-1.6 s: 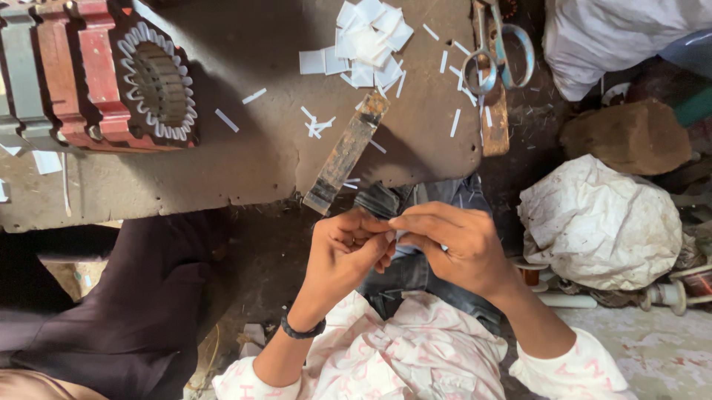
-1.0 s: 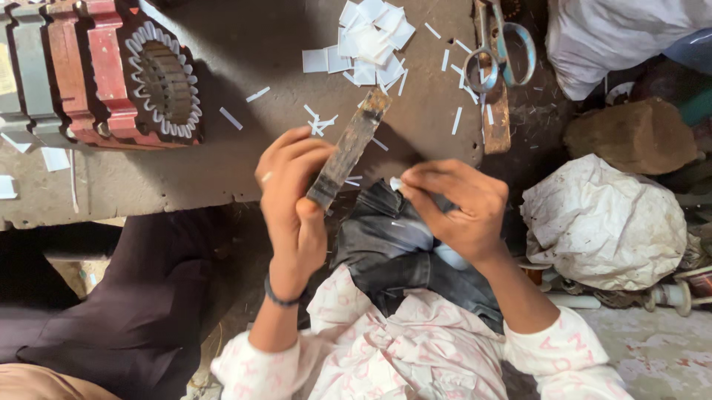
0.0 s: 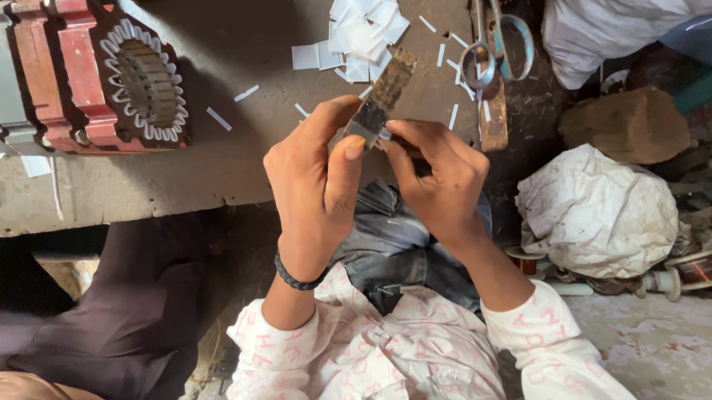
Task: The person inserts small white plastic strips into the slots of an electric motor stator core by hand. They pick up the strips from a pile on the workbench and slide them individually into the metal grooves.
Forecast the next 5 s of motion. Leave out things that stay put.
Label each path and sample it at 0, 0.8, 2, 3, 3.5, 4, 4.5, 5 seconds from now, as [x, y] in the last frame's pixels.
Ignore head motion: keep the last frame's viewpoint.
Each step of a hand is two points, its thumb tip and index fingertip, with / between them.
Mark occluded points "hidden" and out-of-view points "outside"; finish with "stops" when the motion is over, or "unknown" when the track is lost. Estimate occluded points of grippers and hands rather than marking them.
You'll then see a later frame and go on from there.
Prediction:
small metal stator core: [379, 100] [351, 149] [330, 170] [330, 170] [337, 150] [337, 139] [345, 143] [345, 183]
white plastic strip: hidden hidden [404, 218] [392, 238] [358, 164] [362, 159] hidden hidden
left hand: [360, 133]/[356, 109] [301, 198]/[339, 133] [402, 231]/[390, 206] [380, 238]/[385, 237] [292, 210]/[325, 178] [294, 199]/[319, 176] [312, 210]/[329, 185] [301, 256]/[325, 199]
right hand: [374, 124]/[384, 104] [395, 84]/[402, 65] [430, 210]/[413, 204] [411, 230]/[396, 221] [369, 165]/[371, 157] [361, 171]/[370, 149] [362, 139]/[391, 124] [350, 89]/[332, 64]

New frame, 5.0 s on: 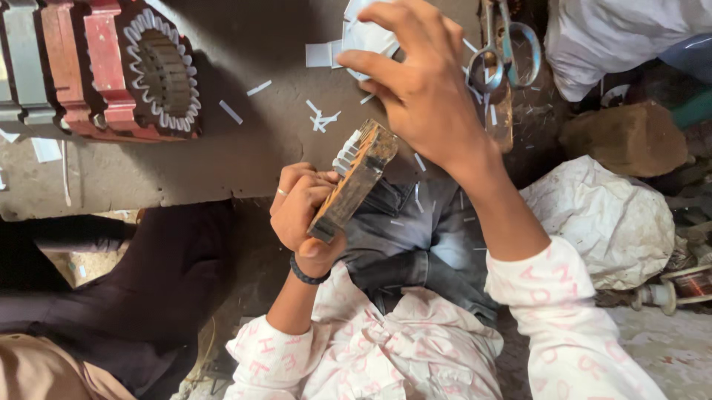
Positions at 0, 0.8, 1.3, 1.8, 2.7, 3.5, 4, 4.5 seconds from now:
small metal stator core: [354, 181] [350, 156] [349, 153] [349, 153] [351, 151] [377, 131] [384, 131] [373, 128]
white plastic strip: hidden [413, 169] [425, 192] [415, 228] [404, 200] [382, 161] [381, 157] [381, 153]
left hand: [311, 249]/[334, 197] [302, 204]/[337, 180] [358, 247]/[354, 238] [405, 237]/[404, 228] [314, 203]/[321, 170] [365, 147]/[340, 171] [370, 150]/[348, 172] [360, 140]/[339, 166]
right hand: [362, 91]/[346, 65] [418, 184]/[421, 171] [433, 188]/[444, 174] [434, 220]/[430, 218] [414, 196]/[421, 190] [392, 164]/[397, 157] [389, 153]/[397, 143] [386, 155]/[395, 141]

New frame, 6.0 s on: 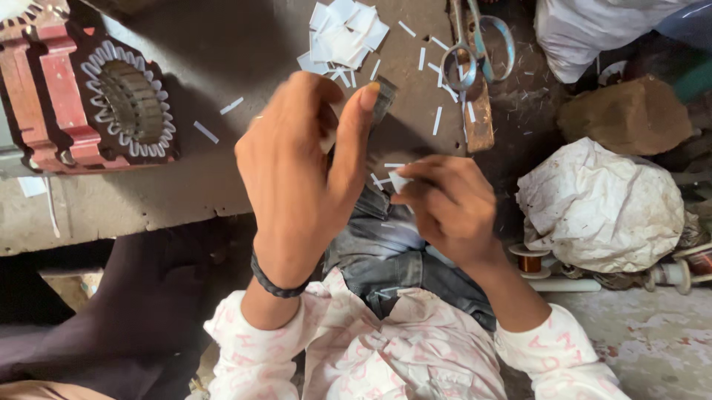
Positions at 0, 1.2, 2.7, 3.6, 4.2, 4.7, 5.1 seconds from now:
small metal stator core: [373, 109] [355, 137] [356, 138] [351, 131] stops
white plastic strip: [399, 180] [388, 234] hidden hidden hidden hidden hidden
white plastic strip: hidden hidden hidden [288, 174] [369, 225] [381, 224] [376, 230]
left hand: [358, 101]/[333, 124] [379, 234]/[385, 231] [300, 186]/[336, 122] [300, 196]/[283, 180] [364, 239]/[358, 231] [376, 231]/[373, 221] [366, 230]/[368, 234]
right hand: [401, 187]/[408, 184] [410, 225]/[398, 219] [374, 137]/[393, 125] [412, 152]/[426, 149] [373, 224]/[379, 208] [400, 213]/[395, 213] [384, 228]/[373, 217]

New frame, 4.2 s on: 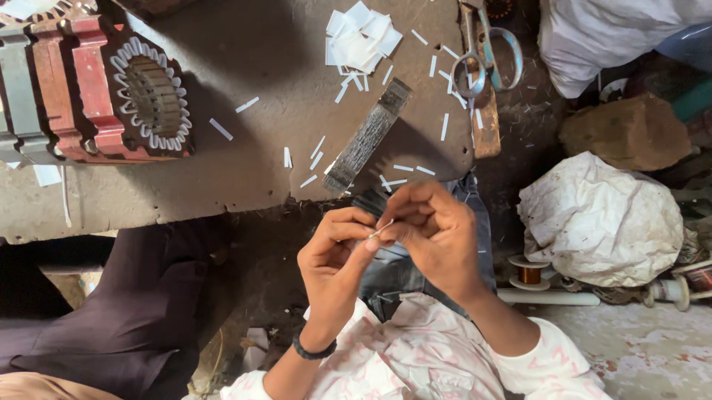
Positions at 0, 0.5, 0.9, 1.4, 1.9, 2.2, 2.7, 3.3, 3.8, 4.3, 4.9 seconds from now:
small metal stator core: [368, 134] [368, 134] [368, 134] [368, 134] [382, 110] [386, 100] [375, 140] [379, 147] [376, 143] [371, 142] [365, 139]
white plastic strip: [380, 230] [393, 229] [387, 235] [398, 156] [396, 128] [397, 130] hidden hidden hidden hidden hidden
left hand: [375, 243]/[370, 236] [387, 235]/[385, 226] [376, 234]/[378, 238] [314, 198]/[316, 169] [358, 165]/[365, 137] [366, 142]/[363, 119] [344, 189]/[361, 159] [334, 201]/[355, 165] [328, 197]/[354, 164] [323, 195]/[350, 156] [395, 235]/[403, 216]
right hand: [384, 229]/[391, 214] [412, 220]/[408, 219] [395, 234]/[386, 222] [411, 152]/[413, 145] [403, 128]/[406, 118] [408, 136]/[415, 123] [431, 92]/[441, 82] [351, 66]/[347, 30] [324, 62]/[322, 43] [318, 26]/[310, 18] [424, 233]/[419, 220]

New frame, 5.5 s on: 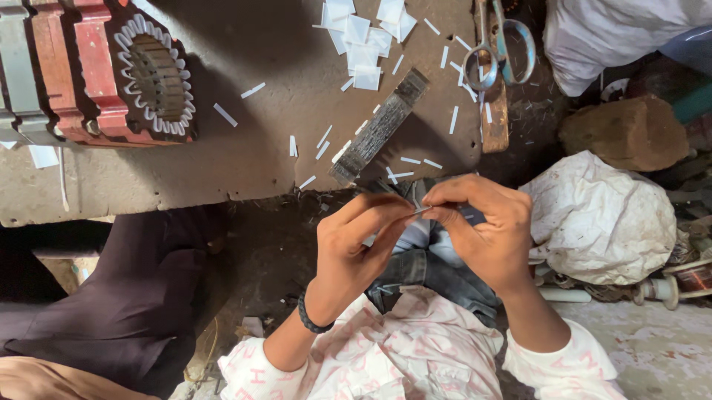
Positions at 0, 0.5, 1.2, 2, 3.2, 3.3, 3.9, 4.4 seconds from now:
small metal stator core: [379, 126] [379, 126] [407, 133] [385, 123] [376, 149] [375, 148] [384, 135] [391, 134]
white plastic strip: hidden hidden hidden hidden [380, 58] [379, 57] [380, 33] [387, 24]
left hand: [407, 218]/[405, 208] [408, 224]/[414, 217] [406, 138]/[417, 113] [365, 175]/[387, 147] [357, 219]/[383, 192] [359, 216]/[383, 191] [386, 183]/[398, 161] [435, 135]/[433, 114]
right hand: [428, 206]/[436, 197] [422, 224]/[425, 210] [387, 166]/[391, 155] [374, 141]/[402, 135] [375, 72]/[386, 46] [379, 70]/[385, 45] [387, 41]/[386, 29] [388, 28]/[388, 9]

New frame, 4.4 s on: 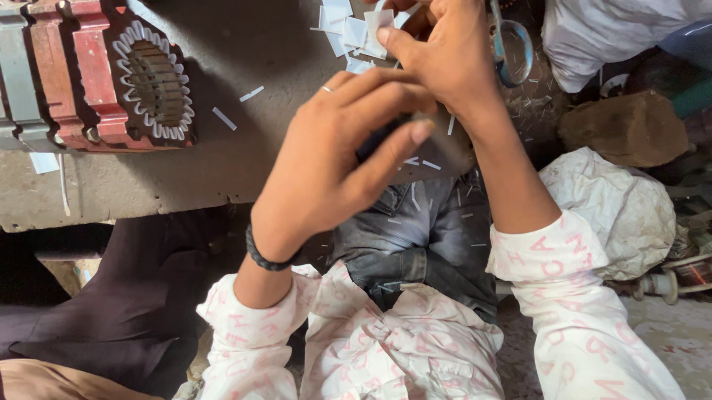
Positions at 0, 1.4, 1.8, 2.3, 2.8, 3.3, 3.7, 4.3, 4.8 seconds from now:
small metal stator core: [384, 133] [374, 131] [374, 131] [374, 131] [389, 120] [388, 109] [374, 148] [366, 149] [371, 130]
white plastic strip: [378, 26] [430, 194] [422, 213] [398, 221] [393, 142] [394, 137] hidden hidden hidden
white plastic strip: hidden hidden hidden hidden hidden hidden hidden [411, 106] [408, 197]
left hand: [424, 132]/[422, 112] [426, 221]/[415, 188] [410, 221]/[411, 210] [379, 221]/[384, 218] [352, 151]/[372, 148] [345, 141]/[361, 151] [325, 187]/[352, 169] [309, 196]/[347, 166] [343, 227]/[339, 209]
right hand: [379, 30]/[378, 12] [441, 181]/[457, 150] [437, 208]/[434, 205] [418, 210]/[412, 204] [402, 139]/[405, 131] [402, 135]/[410, 123] [412, 102]/[434, 87] [406, 151]/[411, 126] [414, 196]/[427, 189]

